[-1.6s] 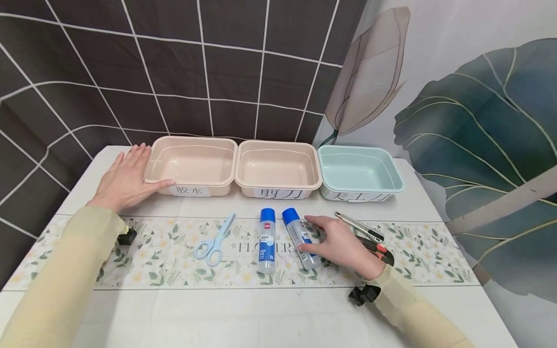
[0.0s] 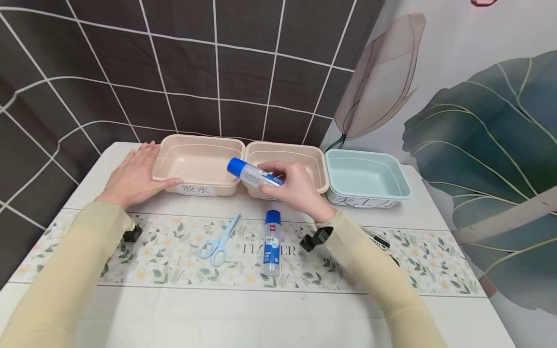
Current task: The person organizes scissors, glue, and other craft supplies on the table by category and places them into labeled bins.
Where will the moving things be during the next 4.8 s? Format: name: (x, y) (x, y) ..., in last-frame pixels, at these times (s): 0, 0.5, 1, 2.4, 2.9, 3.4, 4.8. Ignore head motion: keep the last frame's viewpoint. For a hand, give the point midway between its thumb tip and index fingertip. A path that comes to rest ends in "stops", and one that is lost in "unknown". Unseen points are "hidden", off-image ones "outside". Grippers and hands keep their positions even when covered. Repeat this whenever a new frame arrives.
clear glue bottle with blue cap: (255, 176) (226, 156) (212, 163) stops
right hand: (261, 177) (232, 157) (212, 157) (224, 146) (239, 151) (251, 158) (281, 201)

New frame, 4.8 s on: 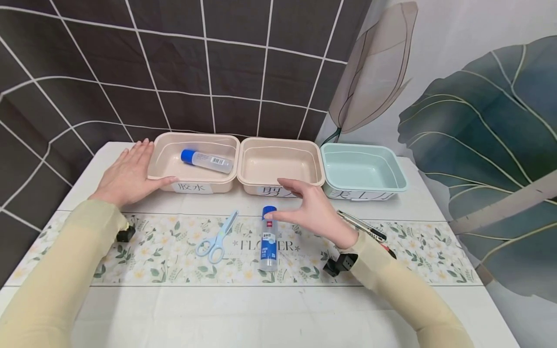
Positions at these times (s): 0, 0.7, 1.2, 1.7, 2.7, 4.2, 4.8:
clear glue bottle with blue cap: (269, 238) (269, 238) (269, 238) (269, 238) (266, 237) (281, 228) (281, 229)
right hand: (275, 197) (278, 218) (277, 231) (275, 239) (269, 237) (293, 235) (291, 236)

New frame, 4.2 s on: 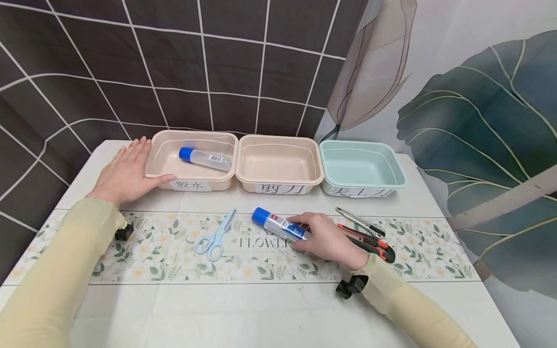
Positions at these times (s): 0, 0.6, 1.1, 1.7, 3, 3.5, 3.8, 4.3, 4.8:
clear glue bottle with blue cap: (280, 226) (280, 226) (280, 226) (278, 221) (254, 183) (219, 153) (204, 150) (195, 163) (190, 169)
right hand: (292, 233) (290, 233) (290, 232) (290, 223) (268, 183) (233, 153) (215, 148) (206, 158) (204, 154)

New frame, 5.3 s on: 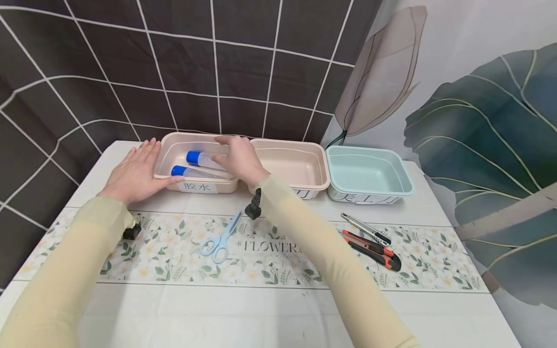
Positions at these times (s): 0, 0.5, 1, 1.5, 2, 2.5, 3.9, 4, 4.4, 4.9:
light blue scissors: (223, 239) (223, 239) (223, 239) (223, 239) (223, 239) (223, 239) (223, 239) (222, 240) (231, 234) (240, 234)
right hand: (215, 146) (223, 145) (235, 151) (252, 160) (250, 184) (230, 222) (213, 249) (213, 252) (224, 256) (243, 242)

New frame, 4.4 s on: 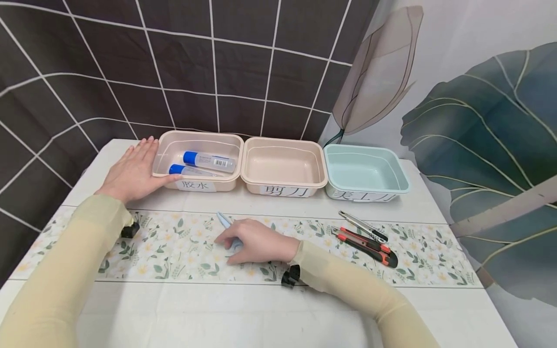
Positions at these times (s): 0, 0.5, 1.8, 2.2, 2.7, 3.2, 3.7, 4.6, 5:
light blue scissors: (231, 232) (239, 232) (254, 232) (266, 202) (282, 151) (278, 159) (277, 172) stops
right hand: (223, 254) (242, 240) (270, 237) (279, 208) (297, 158) (291, 163) (289, 167) (297, 153) (311, 160)

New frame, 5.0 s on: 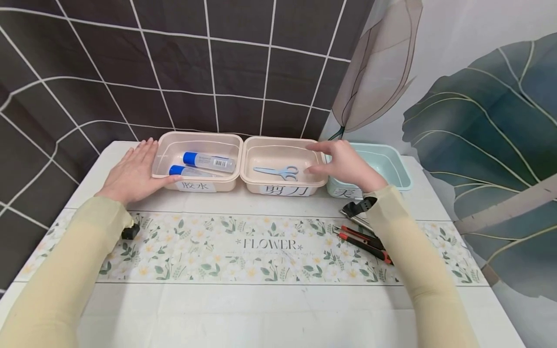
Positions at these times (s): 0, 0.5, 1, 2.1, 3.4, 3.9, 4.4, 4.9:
slim silver and black utility knife: (362, 222) (362, 222) (362, 222) (362, 222) (363, 223) (363, 219) (375, 199) (379, 172)
right hand: (311, 159) (324, 170) (344, 181) (365, 210) (369, 224) (371, 220) (383, 202) (388, 175)

